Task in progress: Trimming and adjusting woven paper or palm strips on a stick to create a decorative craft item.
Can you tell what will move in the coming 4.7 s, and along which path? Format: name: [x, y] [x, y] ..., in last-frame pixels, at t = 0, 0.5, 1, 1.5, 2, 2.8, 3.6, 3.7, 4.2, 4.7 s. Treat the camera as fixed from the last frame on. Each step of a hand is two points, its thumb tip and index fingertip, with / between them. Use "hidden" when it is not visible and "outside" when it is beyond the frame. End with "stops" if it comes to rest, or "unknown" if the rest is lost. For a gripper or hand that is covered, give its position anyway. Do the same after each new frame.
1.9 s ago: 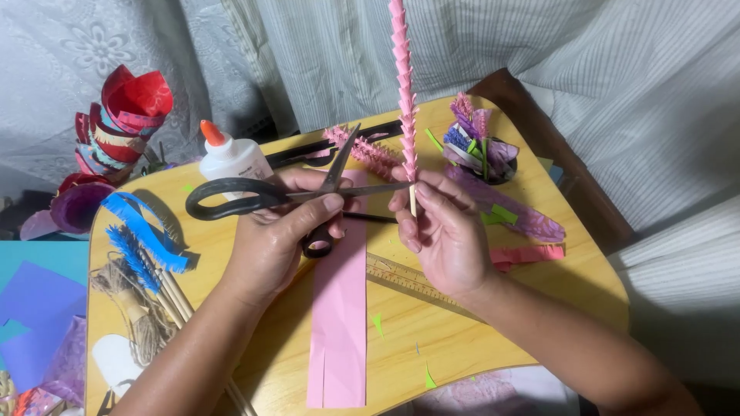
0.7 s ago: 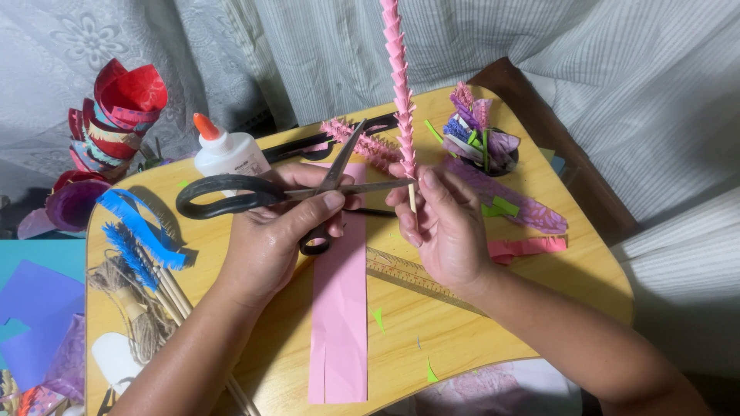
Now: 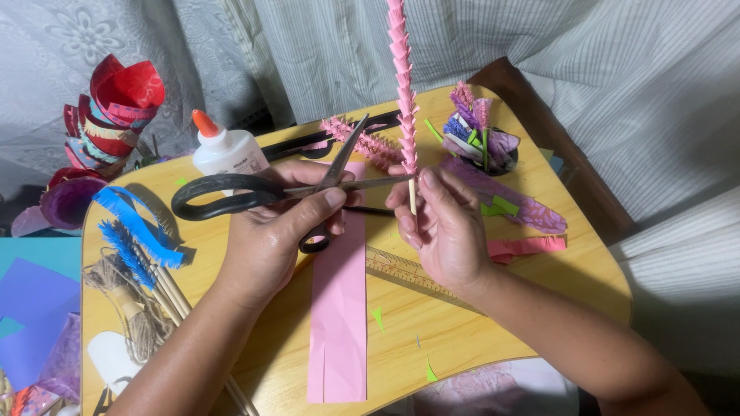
black-handled scissors: [308, 190] [309, 189] [309, 191] [324, 203] [392, 189] [380, 207] [374, 205] stops
pink woven paper stalk on a stick: [406, 95] [409, 96] [420, 94] [445, 70] [511, 35] [499, 30] [491, 35] [491, 35] [489, 33] [478, 39]
left hand: [339, 195]/[345, 185] [342, 195]/[343, 186] [341, 200]/[346, 190] [362, 206]/[370, 199] [449, 183]/[457, 161] [425, 192]/[431, 172] [417, 193]/[424, 171] [418, 191]/[426, 172] [416, 190]/[424, 166] [422, 191]/[431, 170]
right hand: [426, 177]/[397, 172] [426, 175]/[425, 204] [433, 172]/[425, 192] [457, 147]/[448, 170] [506, 125]/[482, 133] [505, 133]/[475, 136] [497, 134]/[471, 139] [496, 135]/[472, 141] [491, 136]/[477, 153] [485, 141]/[461, 144]

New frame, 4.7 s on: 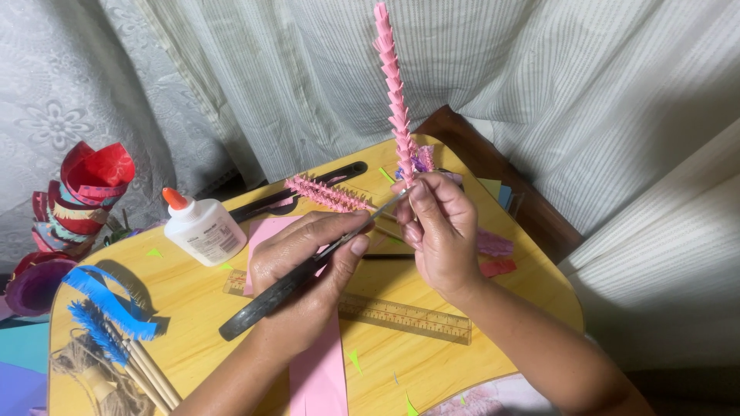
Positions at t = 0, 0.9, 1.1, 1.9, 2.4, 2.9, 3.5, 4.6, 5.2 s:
black-handled scissors: [321, 257] [316, 254] [310, 254] [312, 249] [306, 243] [308, 251] [305, 240] [302, 243] [300, 246]
left hand: [364, 239]/[369, 220] [357, 235]/[361, 216] [353, 234]/[357, 217] [352, 235]/[355, 216] [345, 229]/[352, 214] [351, 234]/[359, 218] [345, 230]/[352, 214] stops
right hand: [418, 189]/[400, 193] [424, 189]/[410, 197] [419, 191]/[403, 194] [416, 194]/[404, 198] [412, 197]/[411, 208] [410, 197]/[404, 199] [409, 199]/[407, 203] stops

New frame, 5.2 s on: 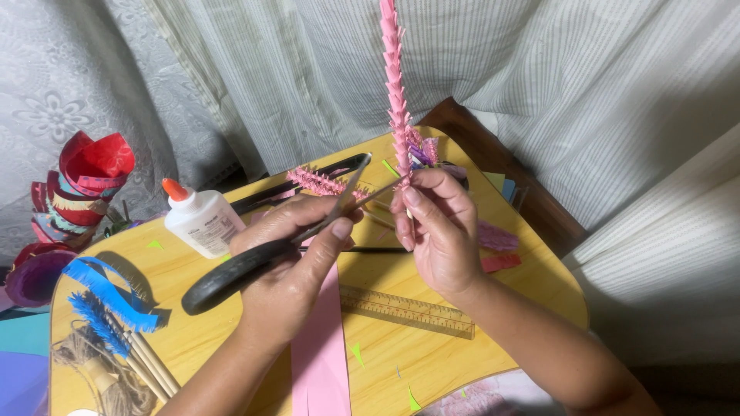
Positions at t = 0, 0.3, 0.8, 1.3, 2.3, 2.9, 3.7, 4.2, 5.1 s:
black-handled scissors: [303, 238] [300, 233] [311, 250] [214, 261] [127, 323] [149, 350] [173, 350] [145, 362] [147, 357]
pink woven paper stalk on a stick: [398, 105] [396, 107] [394, 107] [369, 119] [211, 172] [212, 176] [218, 170] [219, 169] [210, 170]
left hand: [347, 223]/[352, 201] [340, 221]/[345, 202] [359, 229]/[368, 217] [296, 223]/[301, 203] [180, 287]/[181, 263] [197, 316]/[196, 286] [210, 322]/[211, 291] [193, 323]/[193, 297] [196, 318]/[199, 292]
right hand: [412, 194]/[410, 191] [411, 194]/[409, 192] [410, 196]/[410, 192] [389, 198]/[385, 195] [257, 225]/[242, 225] [266, 244]/[256, 249] [270, 243]/[257, 245] [273, 239]/[264, 245] [266, 241]/[260, 247]

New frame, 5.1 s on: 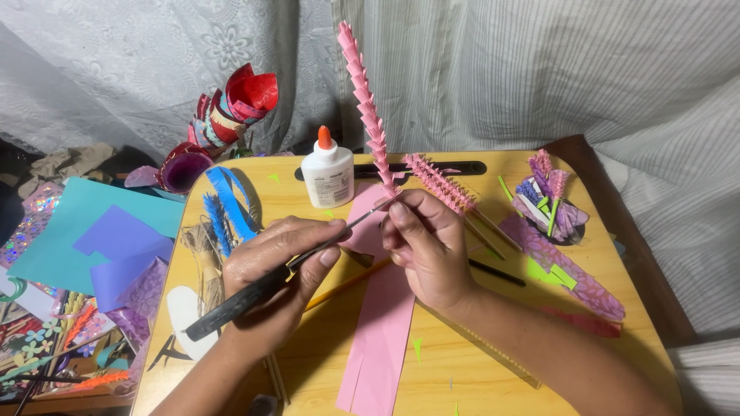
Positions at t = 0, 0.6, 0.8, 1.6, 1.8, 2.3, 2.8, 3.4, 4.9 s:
black-handled scissors: [291, 266] [293, 262] [295, 265] [290, 263] [293, 265] [291, 259] [276, 248] [274, 252] [268, 250]
pink woven paper stalk on a stick: [373, 128] [377, 128] [382, 128] [376, 128] [374, 130] [370, 131] [376, 132] [321, 179] [330, 176]
left hand: [336, 250]/[345, 229] [337, 250]/[346, 229] [339, 253]/[347, 231] [334, 247]/[343, 227] [339, 250]/[347, 229] [335, 247]/[344, 227] [307, 241]/[315, 209] [342, 243]/[320, 197] [330, 235]/[305, 179]
right hand: [395, 208]/[384, 212] [399, 208]/[396, 218] [402, 205]/[395, 211] [396, 205]/[387, 212] [395, 207]/[384, 210] [400, 209]/[390, 215] [400, 207]/[388, 211] [357, 252]/[353, 246] [369, 242]/[359, 245]

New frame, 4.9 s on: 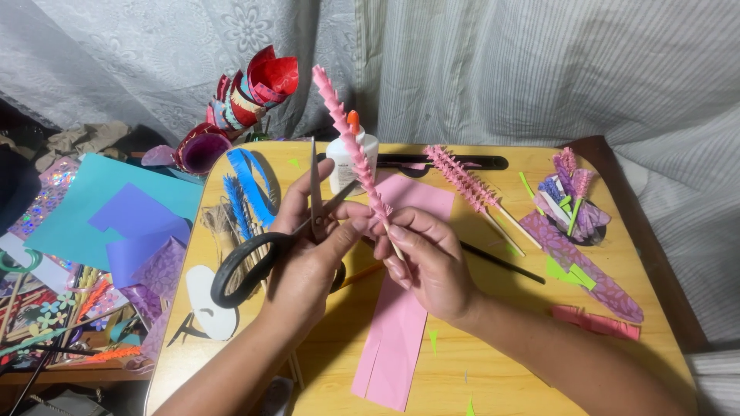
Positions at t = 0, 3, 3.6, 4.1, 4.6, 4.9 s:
black-handled scissors: [296, 233] [357, 150] [360, 153] [360, 155] [351, 152] [333, 147]
pink woven paper stalk on a stick: [360, 163] [420, 114] [427, 114] [430, 104] [439, 92] [443, 84]
left hand: [359, 222]/[334, 164] [423, 166]/[416, 120] [429, 165]/[423, 121] [432, 164]/[423, 120] [414, 144]/[411, 113] [390, 125]/[386, 113]
right hand: [394, 231]/[383, 234] [665, 368]/[662, 382] [601, 317]/[633, 341] [428, 197]/[448, 155] [436, 184]/[451, 157] [461, 161]/[461, 141]

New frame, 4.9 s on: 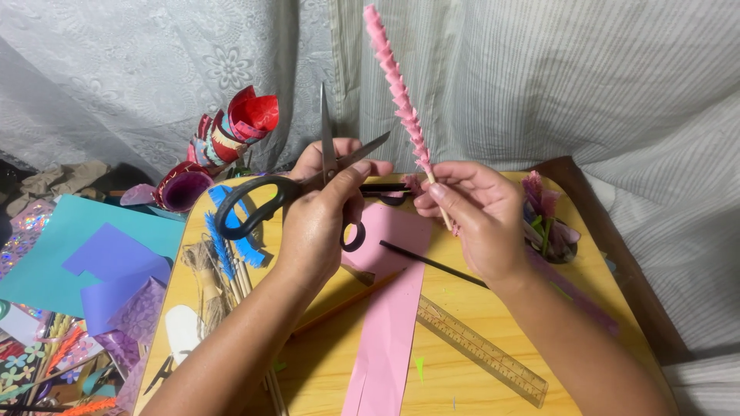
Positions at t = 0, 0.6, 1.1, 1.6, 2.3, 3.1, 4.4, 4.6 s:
black-handled scissors: [310, 185] [327, 198] [327, 198] [328, 198] [332, 195] [333, 197] [336, 199] [340, 203]
pink woven paper stalk on a stick: [412, 122] [393, 131] [401, 122] [404, 123] [400, 127] [438, 118] [430, 125] [446, 118]
left hand: [364, 163]/[359, 150] [397, 187]/[381, 146] [392, 188]/[380, 155] [389, 191]/[377, 148] [399, 192]/[385, 158] [403, 198]/[393, 162] [393, 209]/[399, 171] [392, 209]/[402, 174]
right hand: [433, 191]/[432, 173] [423, 204]/[418, 186] [426, 199]/[425, 180] [426, 200]/[427, 179] [420, 204]/[422, 186] [446, 182]/[444, 166] [418, 203]/[436, 176] [426, 191]/[440, 177]

